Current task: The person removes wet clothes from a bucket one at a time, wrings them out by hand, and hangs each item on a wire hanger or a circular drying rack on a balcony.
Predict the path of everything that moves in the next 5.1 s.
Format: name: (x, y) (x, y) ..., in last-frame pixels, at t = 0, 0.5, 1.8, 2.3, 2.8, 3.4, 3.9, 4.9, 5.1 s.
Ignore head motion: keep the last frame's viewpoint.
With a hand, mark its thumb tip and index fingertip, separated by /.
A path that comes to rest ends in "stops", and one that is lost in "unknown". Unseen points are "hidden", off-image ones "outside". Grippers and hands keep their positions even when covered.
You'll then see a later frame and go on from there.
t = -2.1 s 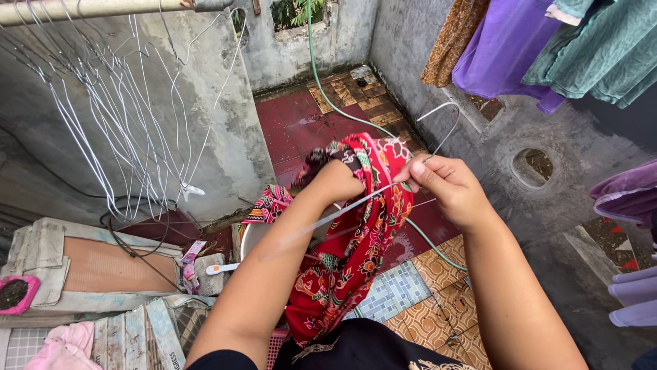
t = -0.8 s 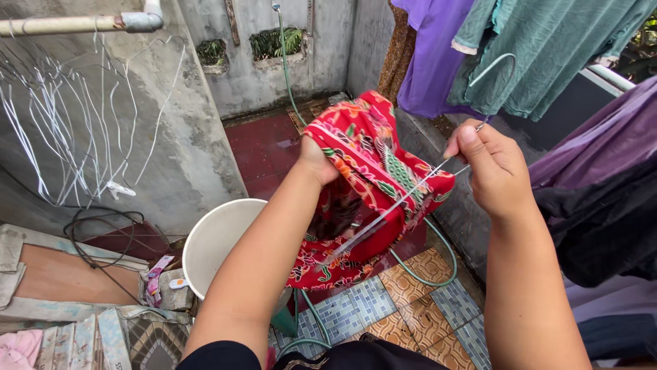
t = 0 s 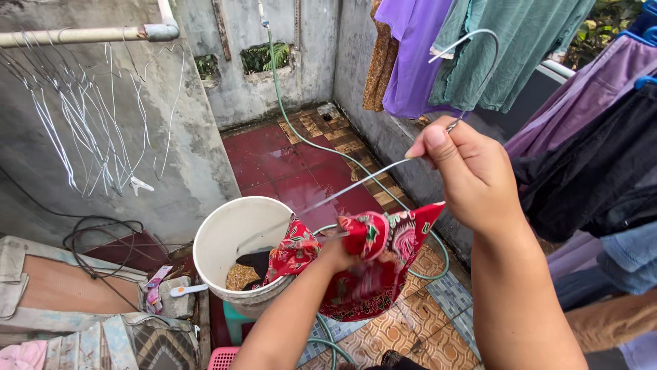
red batik cloth: (370, 262) (471, 146) outside outside outside (438, 135) hidden hidden hidden
wire hanger: (400, 175) (505, 225) hidden hidden hidden hidden hidden hidden hidden
left hand: (373, 251)/(353, 211) (399, 130)/(446, 129) unknown
right hand: (434, 130)/(418, 151) outside/(594, 236) unknown

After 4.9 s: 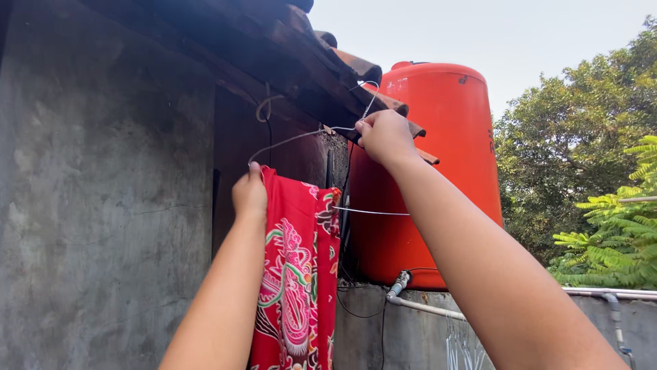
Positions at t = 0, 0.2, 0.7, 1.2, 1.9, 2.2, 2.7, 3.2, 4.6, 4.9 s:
red batik cloth: (296, 272) (275, 254) (264, 220) (307, 274) (349, 279) (351, 288) (333, 284) (320, 289) outside outside
wire hanger: (344, 164) (320, 159) (295, 132) (286, 161) (286, 161) (286, 161) (286, 161) (286, 161) hidden hidden
left hand: (255, 164)/(265, 173) (238, 143)/(249, 152) (225, 123)/(232, 129) (260, 180)/(267, 189) (223, 175)/(228, 183) (259, 202)/(242, 204) (230, 181)/(222, 183) (199, 179)/(201, 182) outside outside
right hand: (358, 125)/(361, 131) (338, 124)/(341, 129) (308, 104)/(314, 109) (295, 193)/(303, 180) (399, 181)/(410, 165) (304, 210)/(308, 193) (308, 189)/(310, 179) (337, 200)/(347, 186) outside outside

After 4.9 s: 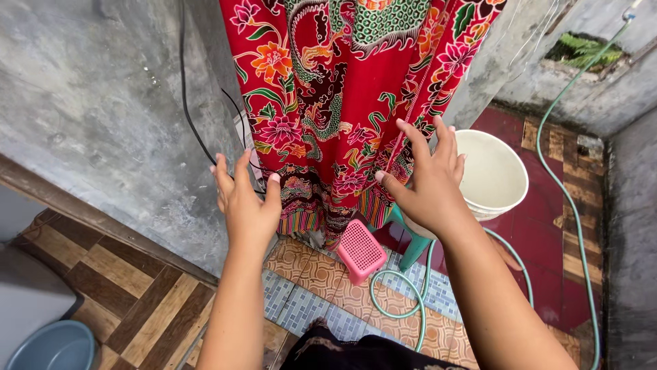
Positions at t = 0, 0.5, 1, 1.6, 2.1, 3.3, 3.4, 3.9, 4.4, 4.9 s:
mustard floral shorts: hidden hidden (427, 189) (427, 189) (427, 189) (531, 119) (536, 121) (496, 132) (470, 117) (485, 105)
wire hanger: hidden hidden hidden hidden hidden hidden hidden (563, 6) (560, 3) (615, 48)
left hand: (278, 176)/(250, 150) (373, 181)/(371, 162) (479, 153)/(478, 127) (447, 157)/(449, 143) (440, 159)/(443, 142) (499, 132)/(494, 124) (513, 117)/(511, 108) (439, 125)/(441, 122) (495, 65)/(500, 70) (525, 40)/(512, 55)
right hand: (378, 177)/(401, 121) (411, 172)/(441, 131) (508, 165)/(542, 136) (450, 188)/(447, 185) (427, 204)/(428, 198) (603, 68)/(608, 59) (566, 93)/(601, 59) (595, 84)/(590, 79) (529, 17)/(554, 11) (606, 57)/(622, 53)

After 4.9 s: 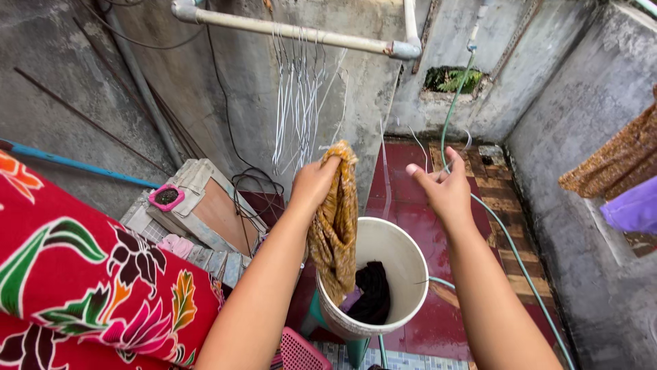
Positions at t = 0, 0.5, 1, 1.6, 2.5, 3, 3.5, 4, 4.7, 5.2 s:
mustard floral shorts: (335, 221) (339, 237) (361, 246) (378, 236) (428, 260) (428, 234) (516, 221) (645, 284) outside outside
wire hanger: (411, 175) (426, 276) (412, 284) (395, 194) (465, 196) (515, 139) outside outside hidden hidden
left hand: (336, 160)/(332, 175) (348, 168)/(334, 168) (402, 199)/(393, 194) (338, 160)/(332, 155) (420, 192)/(419, 175) (450, 120)/(447, 119) (568, 98)/(564, 91) outside/(620, 98) unknown
right hand: (417, 168)/(435, 155) (426, 252)/(418, 254) (403, 258)/(388, 240) (462, 255)/(467, 251) (509, 213)/(509, 197) (633, 218)/(621, 216) outside outside unknown

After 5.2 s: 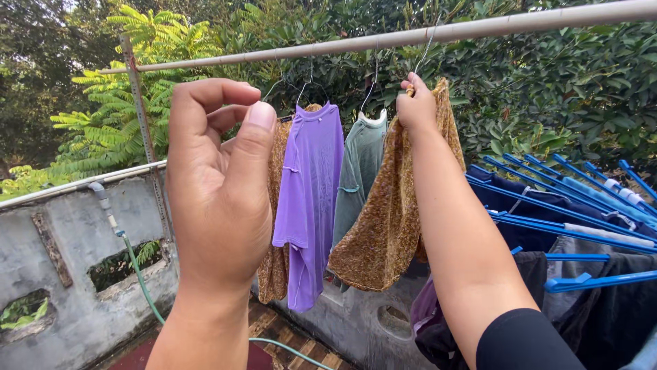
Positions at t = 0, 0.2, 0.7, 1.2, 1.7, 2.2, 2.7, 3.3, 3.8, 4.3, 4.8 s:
mustard floral shorts: (390, 206) (392, 214) (386, 286) stops
wire hanger: (416, 77) (410, 92) (418, 109) hidden hidden hidden hidden hidden hidden hidden hidden
left hand: (265, 115)/(250, 102) (277, 121)/(265, 117) (167, 232)/(153, 225) outside outside outside outside outside outside outside outside
right hand: (402, 98)/(409, 73) (398, 114)/(405, 92) (300, 172)/(316, 117) outside outside outside outside outside outside outside outside

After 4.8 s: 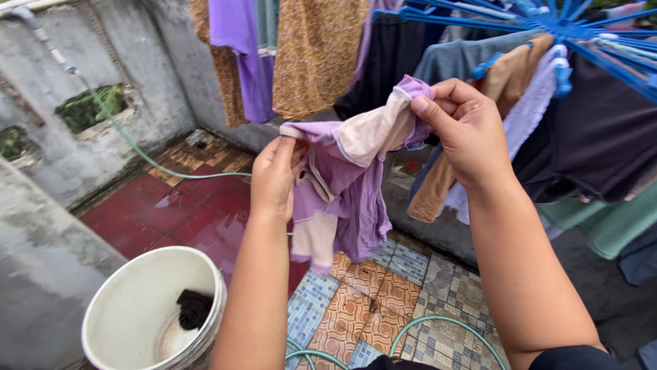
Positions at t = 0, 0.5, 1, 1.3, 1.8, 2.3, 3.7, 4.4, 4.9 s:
small lilac and cream shirt: (349, 180) (228, 228) (232, 202) (254, 204) (390, 140) (456, 143) (422, 155) (444, 145) (432, 143)
blue circular drying rack: (549, 26) (549, 26) (549, 26) (549, 26) (549, 26) outside outside outside outside
left hand: (286, 134)/(302, 138) (200, 197)/(219, 181) (236, 179)/(248, 167) (244, 189)/(272, 187) (330, 128)/(331, 132) (427, 12)/(436, 11) (473, 115)/(488, 113) (526, 98)/(552, 67) (424, 79)/(428, 82)
right hand: (418, 102)/(420, 99) (290, 143)/(289, 141) (259, 152)/(259, 144) (329, 117)/(326, 113) (455, 33)/(457, 2) (442, 58)/(435, 45) (454, 80)/(452, 63) (466, 87)/(467, 75) (473, 82)/(474, 74)

